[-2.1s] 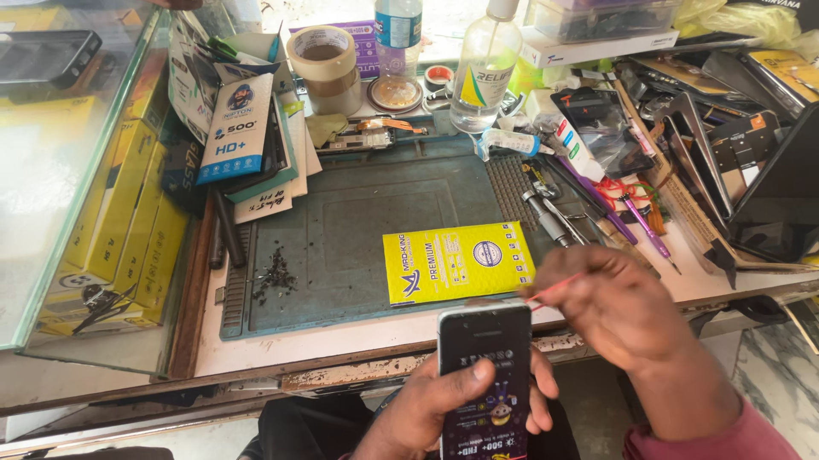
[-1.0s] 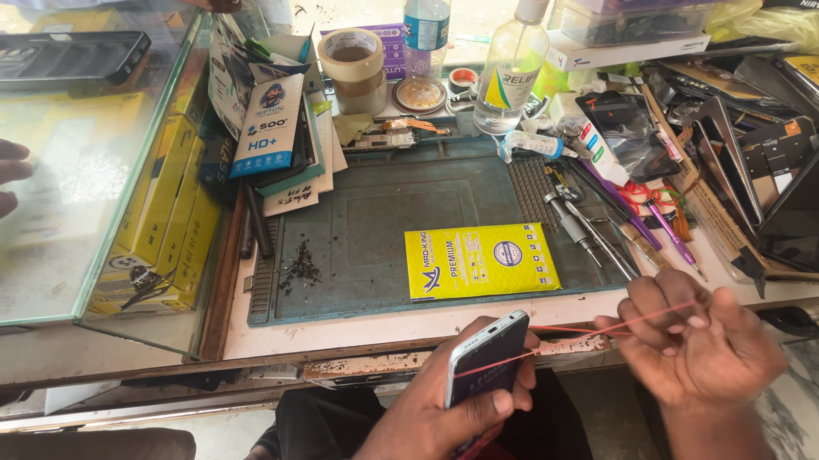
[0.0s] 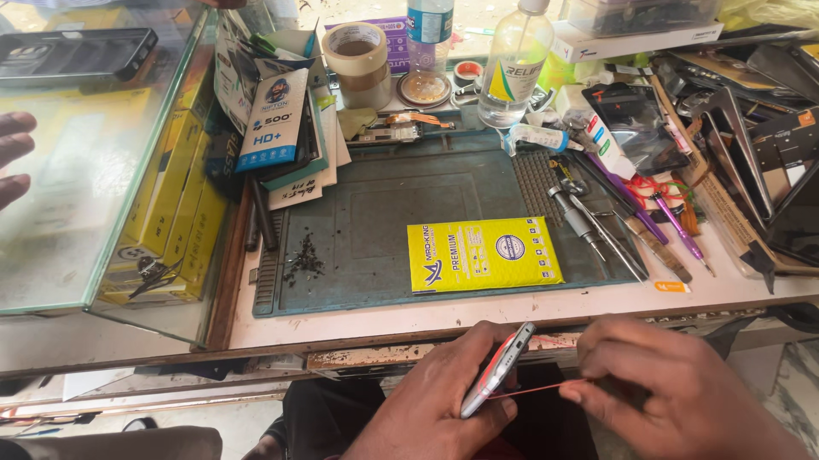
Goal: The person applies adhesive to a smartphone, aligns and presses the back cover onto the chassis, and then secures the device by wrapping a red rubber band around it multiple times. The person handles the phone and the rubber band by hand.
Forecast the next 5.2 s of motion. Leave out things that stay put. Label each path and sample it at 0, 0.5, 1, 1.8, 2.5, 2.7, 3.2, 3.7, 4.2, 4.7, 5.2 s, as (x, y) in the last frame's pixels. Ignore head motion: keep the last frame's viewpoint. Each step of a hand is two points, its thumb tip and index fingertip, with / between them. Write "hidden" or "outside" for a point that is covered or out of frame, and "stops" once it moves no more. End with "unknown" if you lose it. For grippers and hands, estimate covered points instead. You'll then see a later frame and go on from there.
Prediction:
silver smartphone: (496, 373) (528, 411) (530, 418) (522, 406) (479, 394) (472, 402) (477, 400) (516, 423) (502, 381) (475, 404) (488, 412)
red rubber band: (531, 390) (534, 408) (536, 416) (527, 407) (520, 376) (491, 372) (537, 378) (523, 419) (503, 388) (482, 361) (488, 377)
left hand: (510, 419)/(517, 338) (509, 403)/(517, 338) outside/(518, 350) (505, 451)/(524, 345) (501, 430)/(522, 338) (495, 438)/(526, 343) (527, 455)/(532, 339) (488, 399)/(502, 366) (497, 422)/(482, 326) (495, 420)/(500, 346) (491, 425)/(534, 424)
right hand: (581, 402)/(592, 379) (574, 409)/(581, 370) (563, 421)/(562, 396) (561, 400)/(552, 387) (570, 378)/(584, 367) (590, 370)/(587, 366) (768, 327)/(664, 333) (611, 449)/(537, 365) outside/(525, 407) (527, 369)/(554, 367) (539, 349)/(531, 331)

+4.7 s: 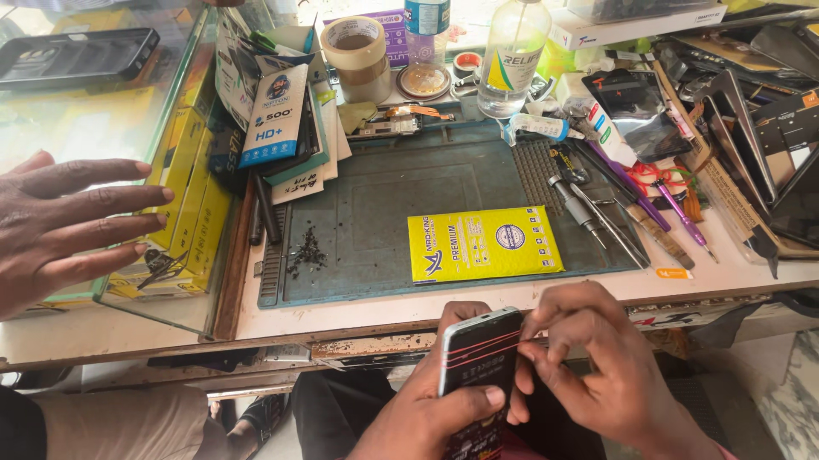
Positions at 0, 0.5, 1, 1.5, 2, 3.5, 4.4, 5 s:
silver smartphone: (479, 387) (492, 395) (489, 390) (508, 389) (540, 345) (554, 394) (544, 396) (540, 404)
red rubber band: (486, 346) (492, 361) (489, 353) (507, 346) (539, 333) (571, 367) (617, 392) (627, 439)
left hand: (498, 403)/(504, 330) (495, 408)/(538, 408) (486, 395)/(535, 392) (507, 394)/(555, 388) (555, 362)/(532, 302) (581, 413)/(545, 349) (441, 383)/(497, 367) (458, 381)/(486, 360)
right hand: (532, 353)/(558, 351) (544, 334)/(536, 316) (542, 349)/(532, 321) (566, 334)/(556, 312) (568, 341)/(564, 313) (604, 369)/(580, 341) (638, 380)/(619, 354) (628, 452)/(601, 405)

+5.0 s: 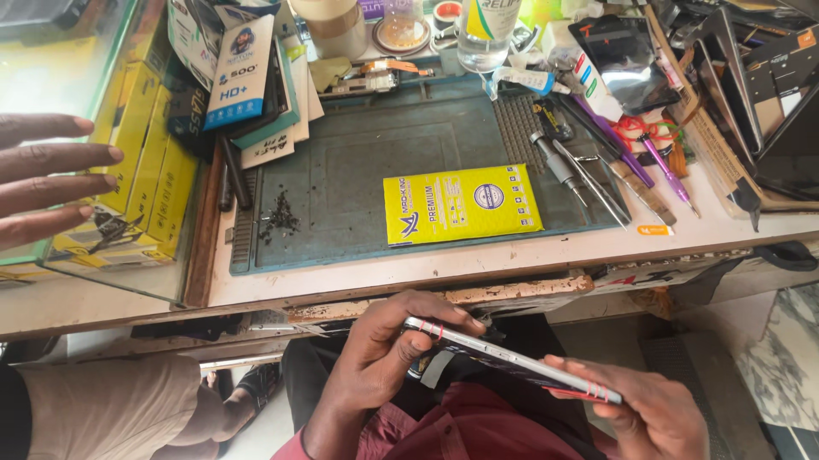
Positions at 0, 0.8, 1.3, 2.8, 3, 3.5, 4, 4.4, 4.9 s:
silver smartphone: (512, 362) (502, 398) (511, 396) (510, 395) stops
red rubber band: (596, 392) (522, 457) (514, 458) (511, 454) (511, 454) (512, 456) (510, 455) stops
left hand: (424, 339)/(456, 319) (501, 337)/(511, 338) (552, 325)/(547, 346) (541, 312)/(544, 341) (539, 313)/(544, 343) (544, 323)/(540, 348) (536, 320)/(538, 349) (533, 319)/(534, 349) (528, 321)/(532, 348)
right hand: (600, 406)/(575, 362) (549, 407)/(467, 403) (558, 394)/(472, 387) (556, 384)/(470, 383) (555, 385)/(472, 381) (555, 390)/(473, 387) stops

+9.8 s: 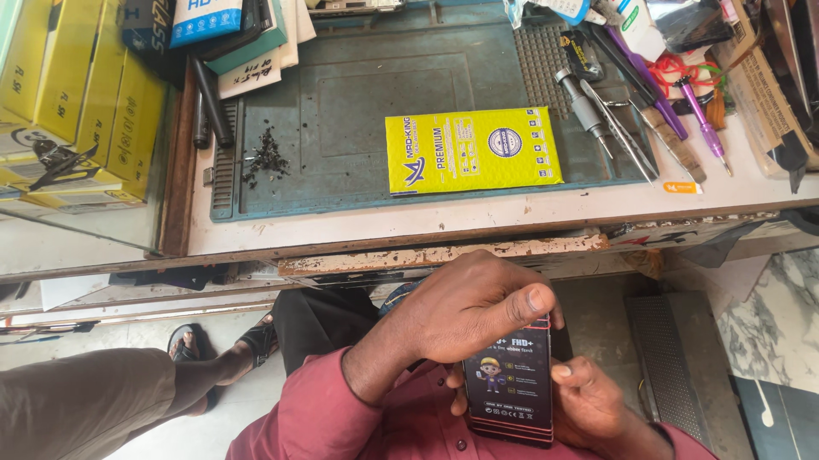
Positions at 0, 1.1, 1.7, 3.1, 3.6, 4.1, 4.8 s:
silver smartphone: (509, 371) (505, 371) (500, 348) (483, 350) (485, 351) (485, 353) (492, 352)
red rubber band: (509, 428) (506, 427) (507, 407) (502, 412) (502, 417) (506, 416) (511, 415)
left hand: (544, 297)/(544, 323) (547, 303)/(544, 329) (534, 245)/(521, 292) (442, 255)/(491, 272) (441, 260)/(494, 273) (433, 261)/(495, 273) (438, 263)/(507, 276)
right hand: (557, 364)/(466, 355) (553, 367)/(465, 359) (529, 396)/(497, 349) (515, 372)/(491, 340) (508, 380)/(489, 344) (529, 384)/(489, 341) (545, 361)/(495, 349)

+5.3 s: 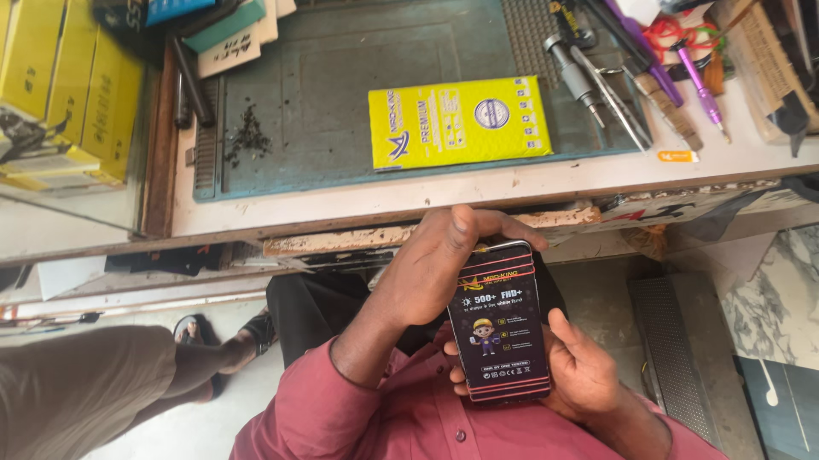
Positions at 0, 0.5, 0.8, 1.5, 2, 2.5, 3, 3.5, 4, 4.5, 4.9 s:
silver smartphone: (499, 322) (500, 298) (505, 297) (510, 330) (472, 357) (483, 342) (522, 389) outside (504, 405) (478, 339) (470, 340)
red rubber band: (509, 386) (509, 365) (515, 367) (506, 404) (481, 441) (508, 422) outside outside (549, 340) (494, 269) (481, 272)
left hand: (456, 215)/(533, 244) (438, 162)/(540, 206) (406, 165)/(523, 164) (454, 227)/(572, 246) (402, 280)/(506, 276) (447, 281)/(488, 235) (527, 384)/(506, 294) (448, 345)/(542, 407) (515, 454)/(532, 432) (500, 389)/(517, 319) (495, 394)/(511, 307)
right hand: (562, 306)/(470, 315) (559, 290)/(466, 292) (592, 285)/(478, 283) (579, 347)/(471, 325) (532, 406)/(487, 343) (482, 450)/(503, 338) outside/(503, 393) outside/(576, 451) (615, 390)/(579, 279) (677, 52)/(688, 51) (675, 46)/(690, 42)

